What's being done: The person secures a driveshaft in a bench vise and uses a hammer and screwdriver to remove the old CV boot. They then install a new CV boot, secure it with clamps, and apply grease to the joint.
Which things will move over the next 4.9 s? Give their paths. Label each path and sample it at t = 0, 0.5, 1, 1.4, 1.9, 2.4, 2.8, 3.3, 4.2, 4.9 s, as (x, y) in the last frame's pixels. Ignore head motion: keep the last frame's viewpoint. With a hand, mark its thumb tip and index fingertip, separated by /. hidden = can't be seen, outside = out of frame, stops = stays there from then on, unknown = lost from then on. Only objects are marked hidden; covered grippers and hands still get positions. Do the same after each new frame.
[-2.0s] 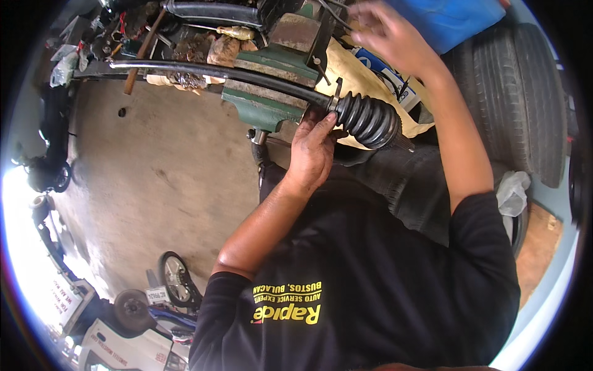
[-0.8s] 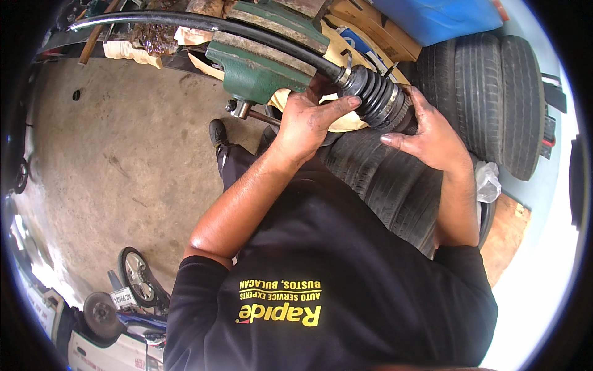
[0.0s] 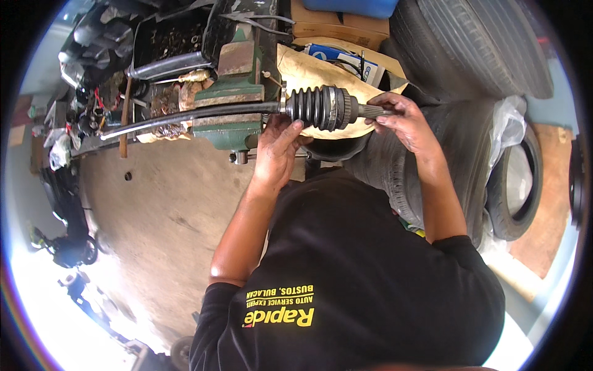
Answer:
driveshaft CV joint with black ribbed boot: (322, 108) (307, 107) (315, 108) (322, 108) (322, 107) (321, 106) (311, 105) (309, 103) (313, 102) (317, 108)
left hand: (300, 125)/(298, 109) (289, 130)/(294, 85) (305, 127)/(311, 86) (315, 132)/(317, 88) (313, 130)/(319, 85) (314, 128)/(325, 82) (311, 127)/(325, 83) (312, 125)/(321, 85) (243, 98)/(231, 71) (269, 100)/(278, 87)
right hand: (378, 118)/(370, 105) (363, 132)/(360, 116) (365, 113)/(363, 104) (369, 106)/(367, 101) (367, 110)/(365, 105) (363, 111)/(362, 104) (370, 111)/(361, 106) (372, 109)/(364, 103) (380, 112)/(370, 102) (290, 176)/(288, 165)

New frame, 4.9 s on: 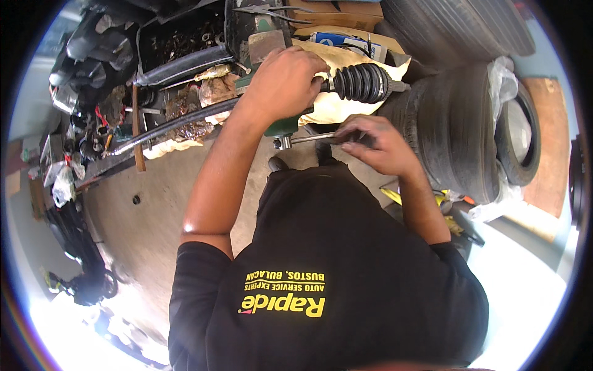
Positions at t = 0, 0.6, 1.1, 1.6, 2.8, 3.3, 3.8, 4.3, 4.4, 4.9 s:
left hand: (315, 80)/(320, 68) (311, 77)/(319, 75) (311, 76)/(318, 72) (316, 88)/(318, 79) (319, 90)/(323, 86) (320, 88)/(324, 85) (321, 87)/(325, 87) (326, 85)/(324, 83) stops
right hand: (346, 148)/(342, 138) (323, 94)/(317, 88) (330, 97)/(321, 94) (328, 96)/(323, 94) (327, 94)/(329, 97) (330, 92)/(329, 93) (333, 92)/(329, 90) (330, 93)/(327, 95) (331, 93)/(327, 96) (331, 93)/(333, 95)

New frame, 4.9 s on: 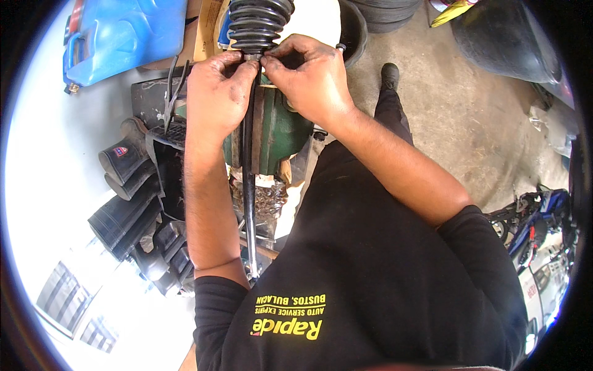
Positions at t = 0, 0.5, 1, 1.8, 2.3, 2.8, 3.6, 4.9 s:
small metal boot clamp: (252, 58) (253, 59) (250, 65) (247, 74) (253, 68) (258, 69) stops
left hand: (251, 63)/(249, 63) (251, 63)/(253, 68) (248, 69)/(251, 66) (237, 83)/(222, 67) (255, 75)/(250, 57) (255, 70)/(259, 59) (257, 73)/(257, 63) (265, 72)/(253, 69)
right hand: (265, 61)/(273, 55) (271, 62)/(271, 60) (263, 68)/(271, 66) (266, 72)/(267, 69) (275, 69)/(277, 70) (276, 67)/(276, 74) (271, 68)/(271, 75) (269, 70)/(271, 75)

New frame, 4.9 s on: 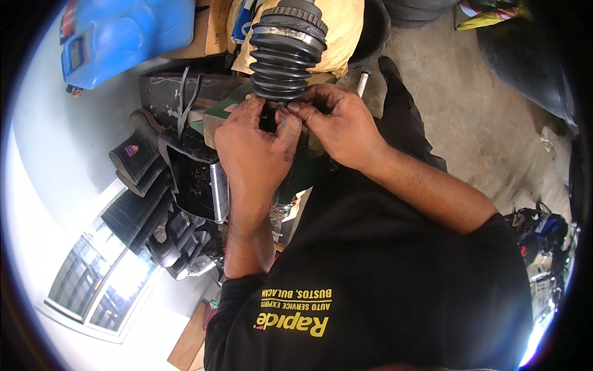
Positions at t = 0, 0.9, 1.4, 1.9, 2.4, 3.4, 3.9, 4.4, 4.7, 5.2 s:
small metal boot clamp: (280, 106) (274, 117) (275, 117) (276, 120) (281, 119) (283, 124) (284, 123) (284, 123) hidden hidden
left hand: (288, 112)/(275, 105) (280, 117)/(270, 100) (276, 116)/(270, 99) (277, 118)/(271, 99) (278, 111)/(273, 97) (276, 116)/(274, 101) (275, 112)/(274, 98) (280, 118)/(267, 99) (278, 120)/(265, 100) (278, 122)/(257, 105)
right hand: (292, 107)/(292, 106) (286, 111)/(273, 106) (286, 107)/(271, 106) (289, 106)/(271, 109) (292, 105)/(275, 105) (286, 115)/(269, 111) (285, 114)/(270, 108) (287, 116)/(273, 112) stops

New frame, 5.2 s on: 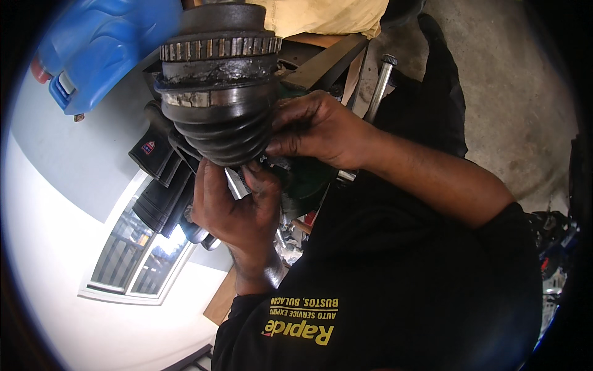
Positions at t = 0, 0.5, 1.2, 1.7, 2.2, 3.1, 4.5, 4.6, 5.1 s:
yellow-handled screwdriver: hidden hidden hidden (254, 169) (254, 169) (256, 161) (423, 190) (425, 185) (420, 182)
left hand: (257, 157)/(228, 138) (260, 162)/(223, 143) (250, 163)/(226, 139) (291, 141)/(254, 132) (263, 111)/(266, 104) (179, 124)/(165, 102) (293, 167)/(231, 133) (294, 164)/(230, 131) (284, 152)/(237, 127)
right hand: (266, 152)/(251, 142) (267, 150)/(252, 138) (270, 148)/(249, 136) (335, 105)/(322, 92) (128, 318)/(122, 286) (259, 148)/(254, 137) (453, 195)/(427, 189) (451, 190)/(426, 186) (446, 183)/(422, 184)

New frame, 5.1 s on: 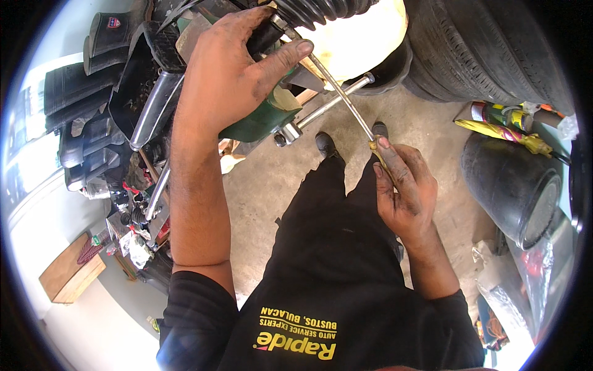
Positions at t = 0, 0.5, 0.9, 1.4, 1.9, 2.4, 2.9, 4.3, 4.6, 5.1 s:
yellow-handled screwdriver: (372, 143) (371, 146) (373, 145) (375, 143) (379, 143) (379, 145) (376, 145) (374, 84) (356, 42) (349, 39)
left hand: (307, 51)/(278, 20) (307, 47)/(291, 25) (303, 46)/(290, 22) (304, 47)/(293, 21) (308, 45)/(293, 28) (303, 47)/(291, 24) (298, 48)/(290, 24) (277, 51)/(274, 25) (277, 48)/(278, 29) (279, 35)/(280, 25)
right hand: (381, 167)/(377, 140) (371, 170)/(375, 139) (377, 173)/(374, 141) (384, 176)/(375, 141) (384, 170)/(381, 140) (383, 173)/(382, 144) (379, 175)/(383, 145) (343, 84)/(357, 66) (306, 43)/(313, 34) (294, 35)/(292, 38)

